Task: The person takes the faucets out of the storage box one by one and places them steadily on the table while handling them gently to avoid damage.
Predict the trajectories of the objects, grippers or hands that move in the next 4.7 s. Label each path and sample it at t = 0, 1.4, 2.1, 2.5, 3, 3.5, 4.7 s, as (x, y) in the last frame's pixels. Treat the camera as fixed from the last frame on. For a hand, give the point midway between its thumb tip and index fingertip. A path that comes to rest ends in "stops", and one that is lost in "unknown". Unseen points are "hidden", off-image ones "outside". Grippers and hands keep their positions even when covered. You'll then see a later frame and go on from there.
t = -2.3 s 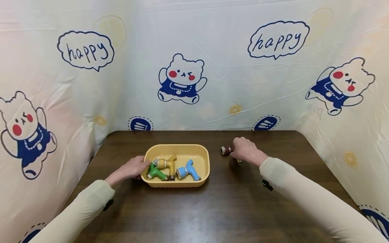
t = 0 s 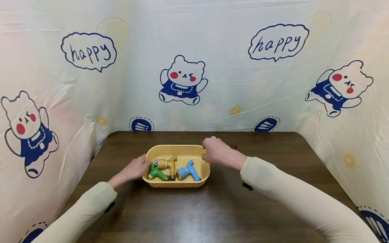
right hand: (201, 155) (190, 162) (187, 164) (187, 166) (187, 170) (187, 170) (186, 164)

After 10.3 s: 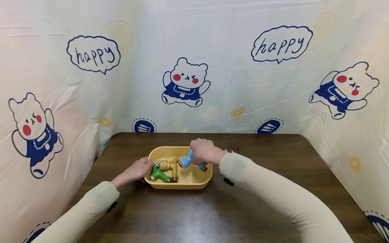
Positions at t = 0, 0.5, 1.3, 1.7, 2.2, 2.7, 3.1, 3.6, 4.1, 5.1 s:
blue faucet: (191, 159) (191, 159) (192, 158) (193, 159) (194, 159) (196, 159) (198, 158) (200, 159) (202, 159) (207, 159)
right hand: (189, 159) (189, 158) (190, 158) (191, 159) (193, 159) (196, 159) (197, 159) (200, 160) (203, 159) (207, 160)

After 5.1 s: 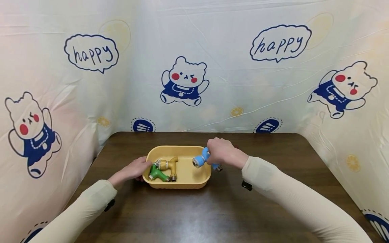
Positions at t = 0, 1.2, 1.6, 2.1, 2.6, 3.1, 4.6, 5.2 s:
blue faucet: (205, 158) (212, 157) (214, 155) (218, 156) (220, 156) (221, 156) (226, 158) (228, 159)
right hand: (205, 160) (212, 159) (215, 157) (219, 158) (220, 159) (220, 159) (226, 162) (227, 162)

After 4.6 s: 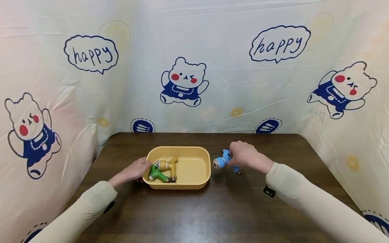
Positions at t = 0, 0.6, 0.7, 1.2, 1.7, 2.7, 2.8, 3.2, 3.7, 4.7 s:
blue faucet: (226, 159) (228, 161) (229, 161) (231, 161) (233, 163) (237, 164) (238, 165) (241, 166) (243, 166) (247, 165)
right hand: (226, 163) (228, 164) (228, 164) (232, 165) (234, 166) (239, 168) (239, 168) (241, 170) (243, 171) (246, 170)

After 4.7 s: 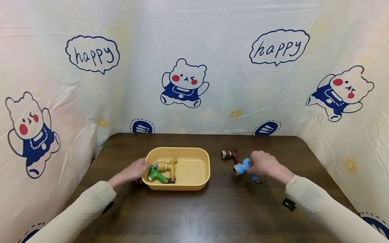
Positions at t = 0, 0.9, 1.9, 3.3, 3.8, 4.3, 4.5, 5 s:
blue faucet: (246, 167) (251, 165) (256, 165) (263, 165) (264, 164) (264, 162) stops
right hand: (245, 171) (251, 170) (256, 171) (262, 171) (263, 170) (263, 168) (263, 167) (265, 165)

